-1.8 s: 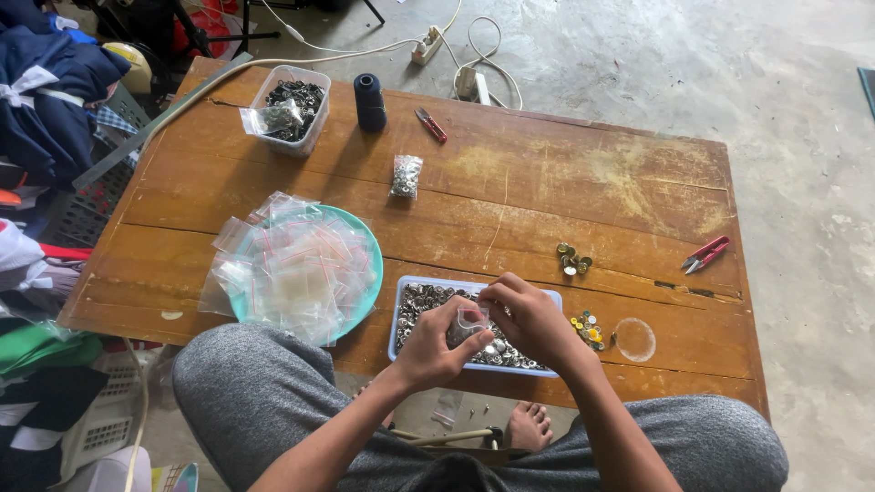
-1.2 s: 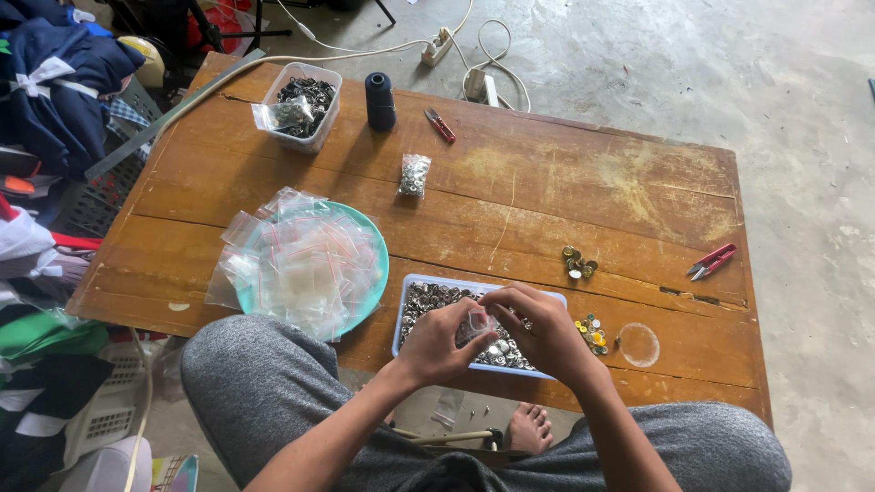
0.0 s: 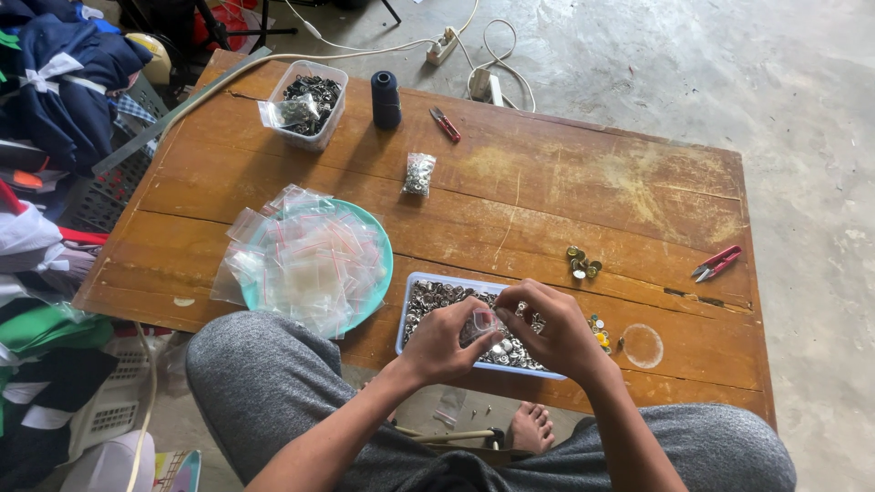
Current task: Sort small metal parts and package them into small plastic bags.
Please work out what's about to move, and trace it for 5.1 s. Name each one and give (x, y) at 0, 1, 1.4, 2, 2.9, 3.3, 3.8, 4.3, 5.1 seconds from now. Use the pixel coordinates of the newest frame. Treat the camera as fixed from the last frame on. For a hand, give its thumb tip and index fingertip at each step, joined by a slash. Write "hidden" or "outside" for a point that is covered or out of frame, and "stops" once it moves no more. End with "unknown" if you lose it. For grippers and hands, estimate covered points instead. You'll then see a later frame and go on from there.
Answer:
left hand: (501, 336)/(488, 322) (499, 328)/(493, 323) (500, 328)/(490, 321) (492, 323)/(490, 320) (504, 342)/(496, 325) (495, 331)/(494, 296) (499, 336)/(494, 316) (501, 332)/(489, 318) (503, 339)/(494, 324)
right hand: (502, 315)/(495, 305) (503, 334)/(498, 333) (504, 325)/(497, 320) (507, 312)/(494, 304) (519, 311)/(500, 294) (503, 350)/(494, 326) (509, 331)/(504, 321) (508, 319)/(501, 310) (500, 317)/(487, 301)

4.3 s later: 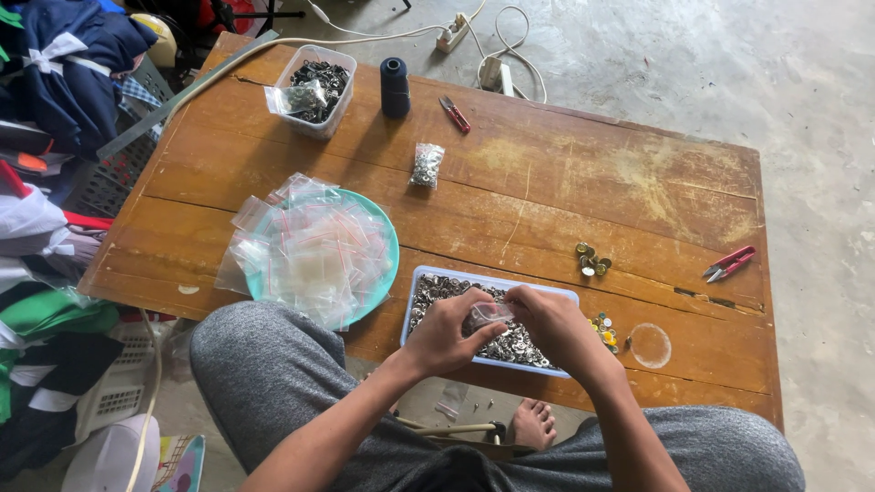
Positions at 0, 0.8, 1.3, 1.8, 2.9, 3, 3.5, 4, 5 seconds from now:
small clear zip bag of metal parts: (487, 316) (488, 320) (487, 316) (483, 311) (486, 320) (484, 320) (460, 301) (446, 288) (441, 282)
left hand: (507, 327)/(495, 312) (509, 333)/(500, 318) (505, 341)/(506, 300) (508, 333)/(504, 293) (505, 335)/(499, 322) (504, 325)/(502, 318) (490, 316)/(475, 301) (470, 292)/(458, 286) (468, 284)/(457, 284)
right hand: (515, 314)/(507, 304) (507, 311)/(494, 295) (518, 330)/(515, 308) (494, 332)/(497, 315) (513, 321)/(500, 307) (509, 323)/(503, 310) (437, 339)/(439, 302) (495, 327)/(497, 321) (494, 330)/(491, 318)

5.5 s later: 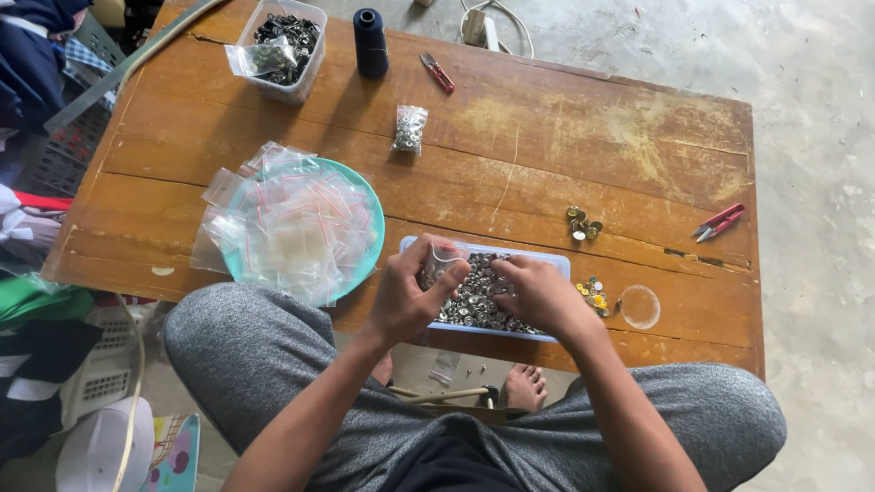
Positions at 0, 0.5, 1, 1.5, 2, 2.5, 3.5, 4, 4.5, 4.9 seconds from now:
small clear zip bag of metal parts: (439, 265) (443, 267) (451, 273) (448, 271) (455, 274) (473, 286) stops
left hand: (469, 268)/(458, 266) (467, 269)/(458, 267) (486, 285)/(469, 262) (473, 271)/(465, 267) (482, 276)/(472, 267) (495, 298)/(487, 280) (489, 293)/(483, 291) stops
right hand: (497, 299)/(492, 270) (500, 292)/(490, 283) (478, 298)/(475, 295) (513, 275)/(500, 268) (514, 272)/(501, 263) (502, 286)/(486, 269) (511, 283)/(507, 267) (501, 292)/(496, 288) (507, 295)/(501, 291) (509, 294)/(507, 292)

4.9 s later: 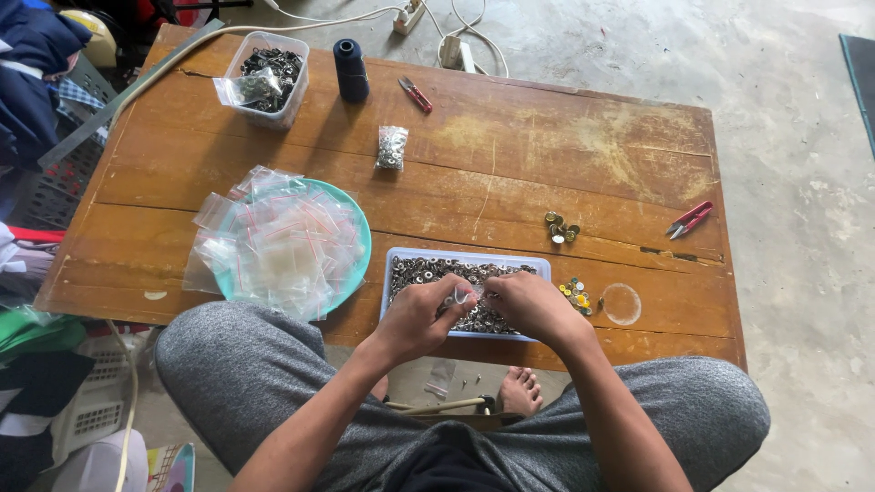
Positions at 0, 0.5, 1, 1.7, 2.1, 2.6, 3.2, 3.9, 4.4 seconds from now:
small clear zip bag of metal parts: (459, 298) (461, 298) (460, 299) (461, 293) (459, 299) (459, 293) (457, 282) (448, 277) (447, 278)
left hand: (470, 303)/(469, 299) (475, 306)/(471, 299) (476, 306)/(472, 299) (475, 303)/(466, 294) (478, 305)/(462, 297) (475, 305)/(466, 292) (476, 307)/(470, 272) (472, 290)/(467, 271) (469, 281)/(462, 284)
right hand: (494, 303)/(492, 302) (497, 296)/(492, 297) (499, 291)/(496, 295) (485, 276)/(472, 269) (471, 292)/(458, 287) (475, 290)/(466, 288) (486, 302)/(485, 282) (492, 291)/(481, 293) (500, 278)/(487, 279)

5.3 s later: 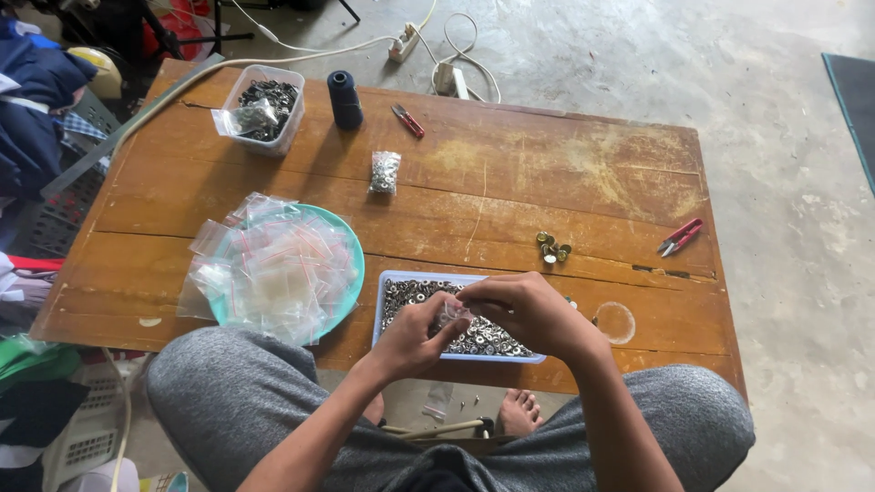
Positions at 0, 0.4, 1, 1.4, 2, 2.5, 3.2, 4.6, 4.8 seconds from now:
right hand: (473, 309)/(454, 301) (514, 301)/(499, 297) (486, 331)/(474, 320) (488, 319)/(478, 312) (486, 328)/(478, 320) (490, 323)/(478, 319) (486, 322)/(480, 321) (482, 318)/(478, 309) (480, 324)/(477, 304)

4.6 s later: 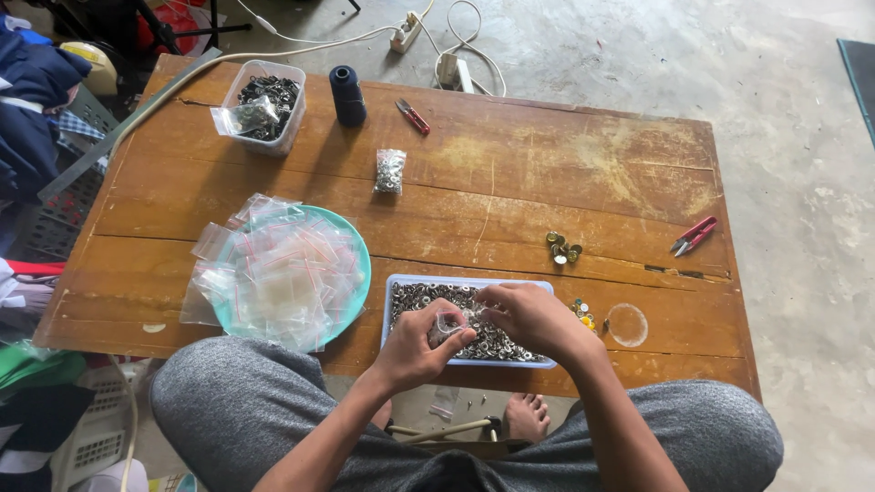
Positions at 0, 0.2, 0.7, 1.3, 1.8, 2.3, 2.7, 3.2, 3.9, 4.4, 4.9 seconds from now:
right hand: (486, 315)/(482, 306) (484, 320)/(480, 300) (483, 317)/(471, 315) (480, 313)/(477, 311) (472, 320)/(459, 307) (474, 318)/(457, 310) (472, 317)/(457, 315) (472, 316)/(458, 315) (473, 317)/(461, 311) (480, 306)/(470, 290) (477, 333)/(469, 325)

